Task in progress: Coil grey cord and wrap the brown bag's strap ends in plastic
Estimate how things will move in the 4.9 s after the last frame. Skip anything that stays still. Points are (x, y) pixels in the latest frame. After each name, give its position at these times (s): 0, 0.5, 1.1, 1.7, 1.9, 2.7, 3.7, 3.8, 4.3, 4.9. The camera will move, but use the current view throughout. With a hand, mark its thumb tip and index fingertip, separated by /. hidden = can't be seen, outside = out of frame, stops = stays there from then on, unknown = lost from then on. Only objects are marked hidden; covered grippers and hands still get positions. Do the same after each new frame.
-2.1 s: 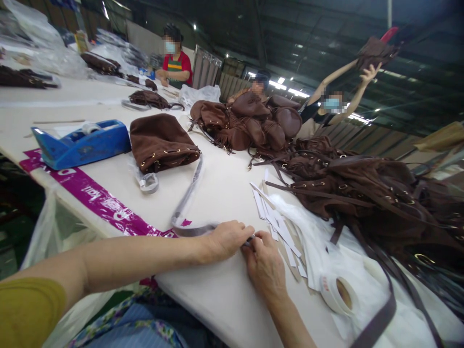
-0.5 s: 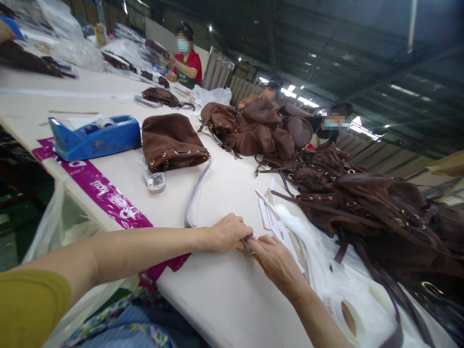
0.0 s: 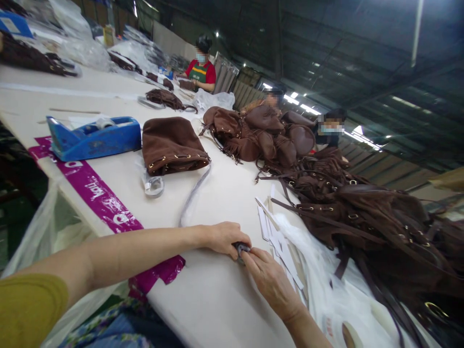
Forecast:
grey plastic-wrapped cord: (241, 250) (200, 215) (240, 244) (241, 242) (237, 243) (239, 250) (242, 240) (242, 240) (240, 248) (241, 247)
left hand: (238, 260)/(248, 251) (234, 247)/(242, 242) (230, 247)/(234, 244) (230, 242)/(235, 244) (226, 234)/(237, 234) (227, 222)/(232, 223) (233, 252)/(252, 244) (231, 251)/(251, 245) (235, 247)/(238, 247) (233, 245)/(236, 246)
right hand: (248, 263)/(239, 257) (243, 248)/(240, 243) (245, 252)/(240, 249) (250, 250)/(242, 252) (248, 252)/(242, 255) (239, 261)/(239, 269) (240, 248)/(246, 230) (241, 247)/(248, 229) (254, 241)/(258, 236) (247, 254)/(243, 252)

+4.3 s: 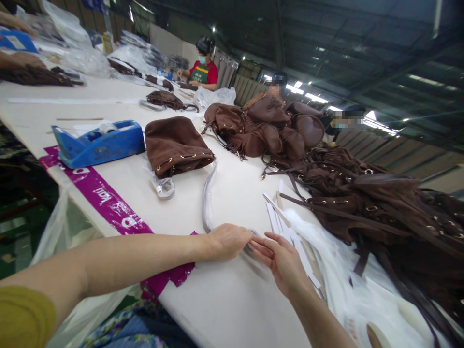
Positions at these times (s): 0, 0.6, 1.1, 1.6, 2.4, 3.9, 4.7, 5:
grey plastic-wrapped cord: (250, 246) (252, 245) (253, 235) (258, 233) (250, 223) (247, 231) stops
left hand: (245, 245)/(249, 245) (243, 243)/(246, 244) (240, 239)/(250, 239) (244, 237)/(254, 238) (240, 228)/(247, 230) (238, 230)/(242, 231) (240, 224)/(244, 224) (237, 221)/(245, 220)
right hand: (265, 239)/(269, 233) (258, 252)/(254, 250) (254, 235)/(254, 240) (257, 240)/(255, 237) (250, 230)/(251, 233) (253, 239)/(247, 235) (249, 235)/(246, 225) (250, 238)/(247, 234)

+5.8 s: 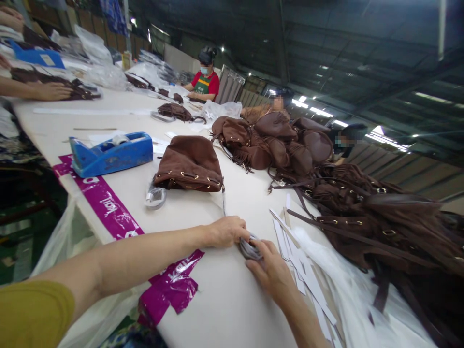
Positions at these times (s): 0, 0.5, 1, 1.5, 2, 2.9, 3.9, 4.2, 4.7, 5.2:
brown drawstring bag: (188, 164) (188, 164) (197, 174) (197, 174) (198, 176) (197, 175) (201, 188) (204, 193) stops
grey plastic-wrapped cord: (250, 248) (249, 243) (251, 236) (249, 228) (248, 234) (244, 223) (260, 215) (265, 228) (261, 221) (259, 212)
white paper strip: hidden hidden hidden hidden hidden hidden hidden hidden (291, 226) (279, 216)
left hand: (239, 240)/(245, 243) (238, 226)/(235, 226) (241, 233)/(250, 232) (242, 226)/(248, 220) (241, 228)/(248, 224) (243, 214)/(242, 217) (264, 215)/(263, 220) (270, 231)/(270, 234) (268, 216)/(264, 226) (262, 204)/(258, 216)
right hand: (250, 256)/(248, 246) (249, 252)/(253, 255) (253, 244)/(250, 235) (245, 238)/(244, 239) (255, 229)/(254, 231) (254, 219)/(246, 210) (271, 216)/(267, 200) (271, 227)/(274, 214) (303, 250)/(297, 239) (292, 230)/(287, 233)

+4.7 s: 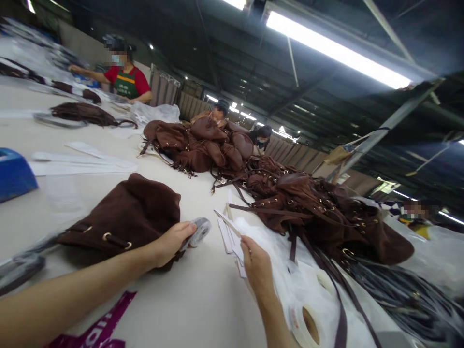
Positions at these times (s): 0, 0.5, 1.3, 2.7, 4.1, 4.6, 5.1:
grey plastic-wrapped cord: (198, 232) (195, 224) (195, 223) (195, 230) (207, 248) (208, 243) (209, 237)
white paper strip: (229, 224) (223, 216) (232, 215) (206, 254) (206, 250) (206, 247) (206, 235)
left hand: (202, 226)/(202, 235) (195, 215)/(196, 227) (192, 214)/(196, 225) (195, 229)/(202, 233) (203, 254)/(201, 256) (204, 253)/(205, 255) (205, 249)/(210, 245)
right hand: (240, 243)/(236, 235) (234, 226)/(231, 229) (232, 210)/(232, 218) (195, 237)/(198, 241) (210, 249)/(213, 242) (211, 245)/(214, 238) (211, 241)/(216, 236)

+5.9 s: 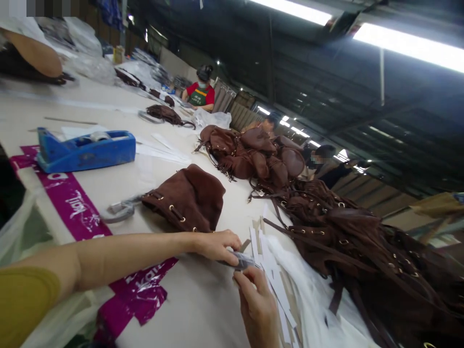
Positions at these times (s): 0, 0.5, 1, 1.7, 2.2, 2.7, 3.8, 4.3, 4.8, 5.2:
grey plastic-wrapped cord: (244, 262) (235, 265) (234, 271) (235, 273) (236, 275) (238, 276) hidden hidden (250, 256) (248, 256)
white paper strip: (239, 263) (242, 267) (243, 276) (240, 277) (237, 279) hidden hidden hidden (243, 254) (242, 254)
left hand: (236, 264)/(235, 262) (238, 280)/(231, 272) unknown
right hand: (238, 283)/(233, 274) (239, 279)/(237, 279) (241, 279)/(242, 283) (246, 277)/(242, 270) (245, 287)/(238, 284) (238, 299)/(229, 292) outside unknown

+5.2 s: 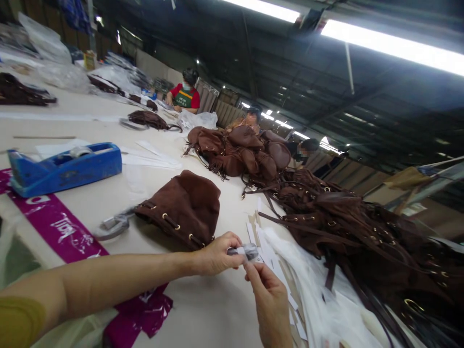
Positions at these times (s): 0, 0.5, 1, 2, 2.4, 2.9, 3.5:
grey plastic-wrapped cord: (246, 252) (250, 258) (253, 267) (252, 271) (252, 272) (251, 271) (239, 279)
white paper strip: (241, 251) (242, 257) (245, 267) (246, 271) (249, 276) (247, 277) (238, 288)
left hand: (242, 263)/(240, 259) (243, 268)/(243, 265) (247, 271)/(243, 271) (243, 283)/(245, 269) (244, 289)/(246, 273) (246, 279)/(248, 274) (236, 277)/(230, 286)
right hand: (247, 264)/(247, 278) (246, 264)/(247, 283) (246, 274)/(252, 271) (253, 282)/(247, 289) (256, 285)/(249, 297) (255, 286)/(251, 299) (247, 297)/(246, 311)

